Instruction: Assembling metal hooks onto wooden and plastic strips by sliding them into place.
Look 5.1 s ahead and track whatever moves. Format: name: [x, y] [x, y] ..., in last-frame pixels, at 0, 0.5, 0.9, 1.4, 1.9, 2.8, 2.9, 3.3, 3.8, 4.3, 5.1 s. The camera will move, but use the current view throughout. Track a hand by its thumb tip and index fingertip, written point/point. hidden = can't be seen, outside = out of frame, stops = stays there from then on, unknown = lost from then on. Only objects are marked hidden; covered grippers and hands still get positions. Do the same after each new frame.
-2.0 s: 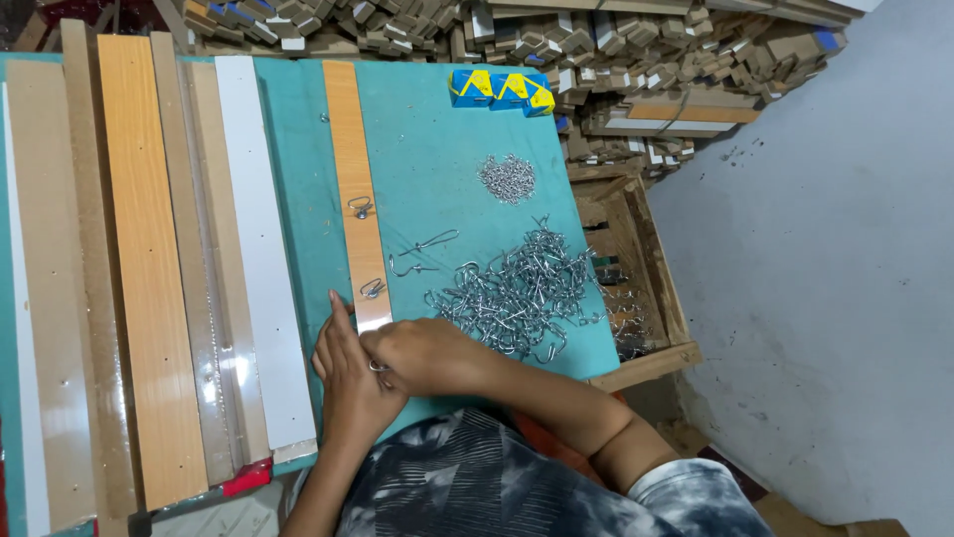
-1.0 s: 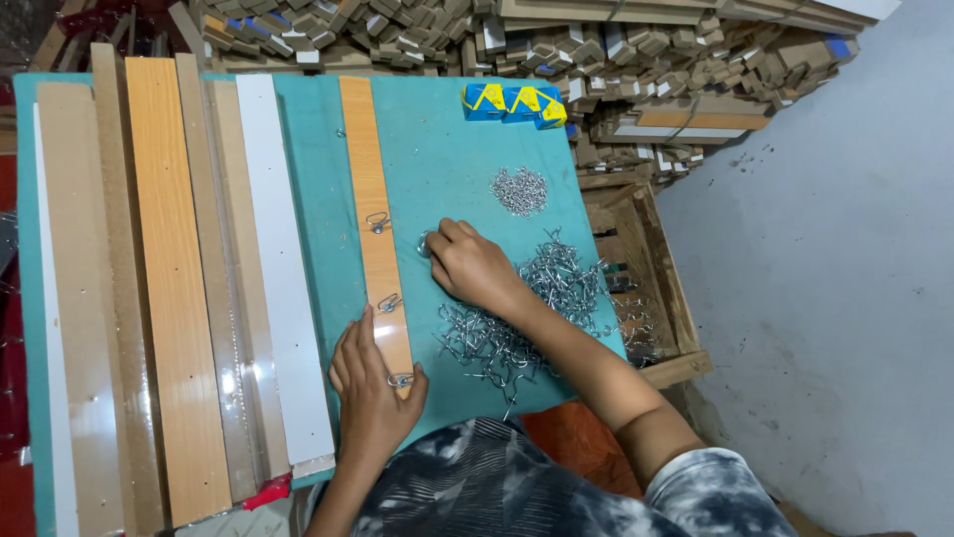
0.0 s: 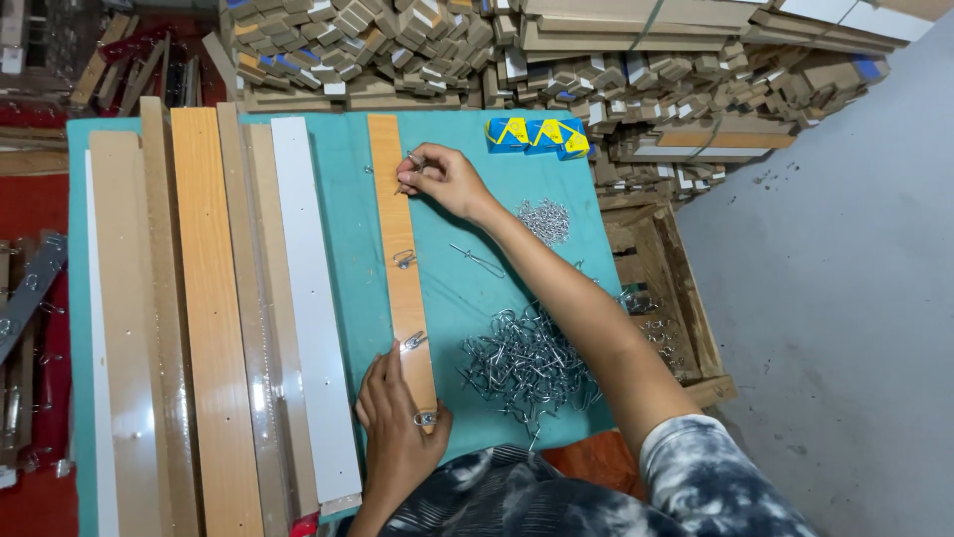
metal wire hook: [408, 173] [404, 177] [402, 174] [390, 180] stops
metal wire hook: hidden hidden hidden hidden [505, 311] [414, 140] [401, 128] [400, 127] [394, 123] [379, 122] hidden
left hand: [440, 404]/[397, 346] [438, 404]/[396, 347] [439, 405]/[398, 345] [439, 403]/[399, 345] [436, 402]/[402, 347] [437, 400]/[403, 346] [437, 401]/[404, 344] [437, 408]/[406, 346] [432, 388]/[407, 341] [427, 361]/[409, 331] [392, 373]/[404, 347]
right hand: [401, 175]/[406, 171] [399, 178]/[411, 177] [396, 185]/[414, 179] [394, 189]/[405, 191] [505, 315]/[512, 309] [412, 140]/[413, 132] [401, 121]/[402, 120] [403, 116]/[403, 117] [399, 114]/[400, 121] [382, 140]/[388, 134] [390, 137]/[380, 121]

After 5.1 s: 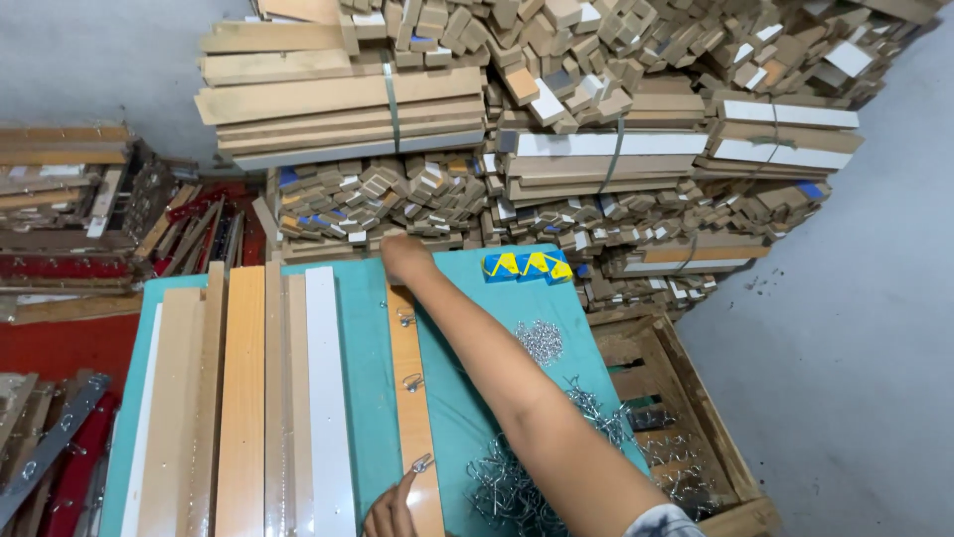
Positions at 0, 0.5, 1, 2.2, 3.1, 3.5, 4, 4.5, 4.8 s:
orange wood-grain strip: [413, 392] [411, 389] [409, 385] [740, 381] [663, 359] [640, 385] [624, 405] [633, 395] [633, 395]
right hand: [401, 273]/[393, 260] [385, 258]/[384, 257] [403, 231]/[395, 232] [835, 366]/[781, 367] [639, 419]/[624, 397] [646, 426]/[631, 406] [645, 436]/[634, 410] [651, 428]/[642, 409] [631, 433]/[625, 421]

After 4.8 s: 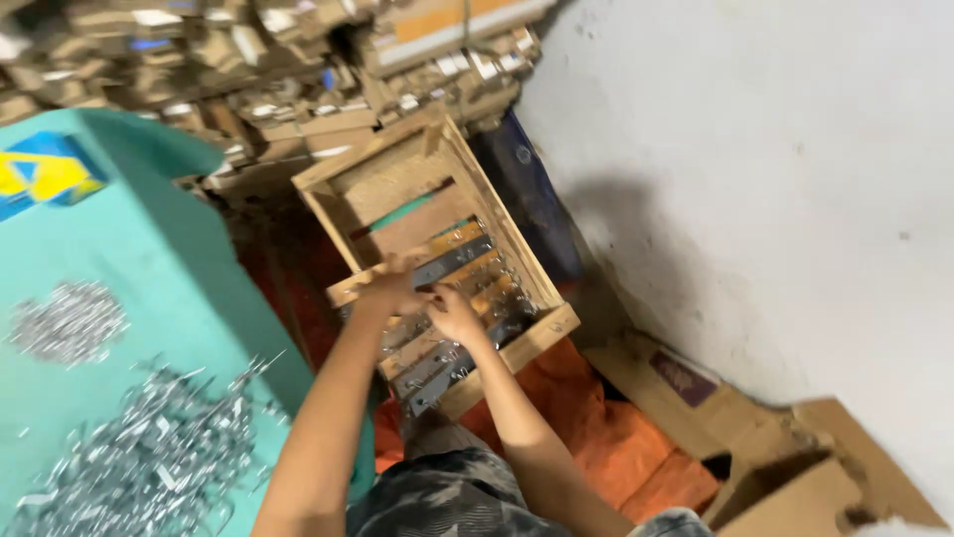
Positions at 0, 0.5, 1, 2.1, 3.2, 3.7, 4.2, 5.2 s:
small metal screw eye: hidden hidden hidden hidden hidden [8, 322] outside outside
left hand: [438, 297]/[415, 258] [202, 443]/[239, 384] outside outside outside outside outside outside
right hand: [419, 305]/[416, 290] [302, 331]/[284, 317] outside outside outside [10, 327]/[8, 304] outside outside

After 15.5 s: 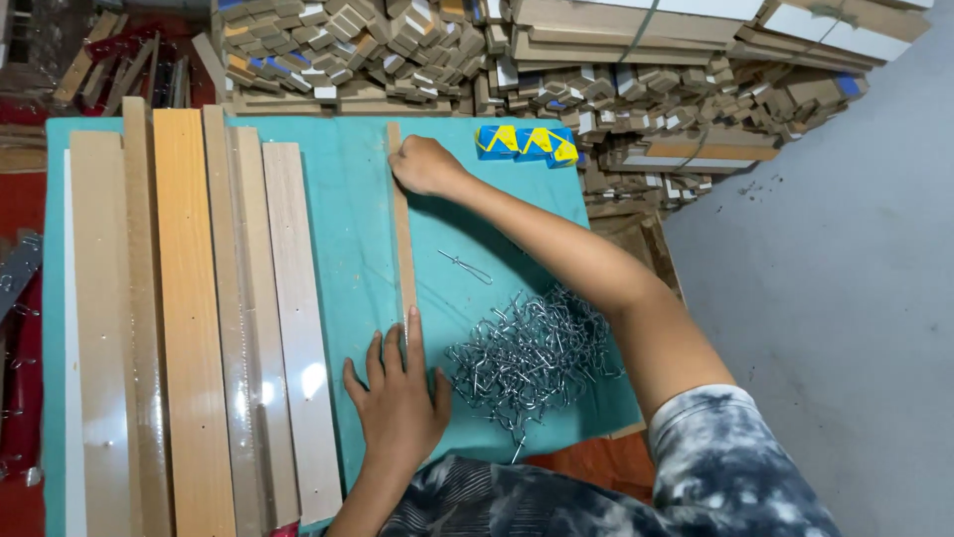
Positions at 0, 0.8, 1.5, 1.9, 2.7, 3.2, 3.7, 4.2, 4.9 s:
small metal screw eye: hidden hidden hidden [518, 218] [409, 338] [403, 356] stops
left hand: [437, 371]/[413, 313] [409, 363]/[393, 306] [416, 378]/[375, 320] [402, 383]/[386, 336] [403, 377]/[394, 341] [408, 369]/[403, 352] [410, 362]/[410, 354] [413, 361]/[406, 357] [409, 378]/[403, 343]
right hand: [394, 154]/[411, 174] [525, 222]/[527, 221] [505, 223]/[507, 219] [506, 219]/[507, 219] [416, 342]/[409, 332] [411, 361]/[407, 354] [413, 357]/[412, 354] [412, 355]/[408, 348] [404, 364]/[404, 358]

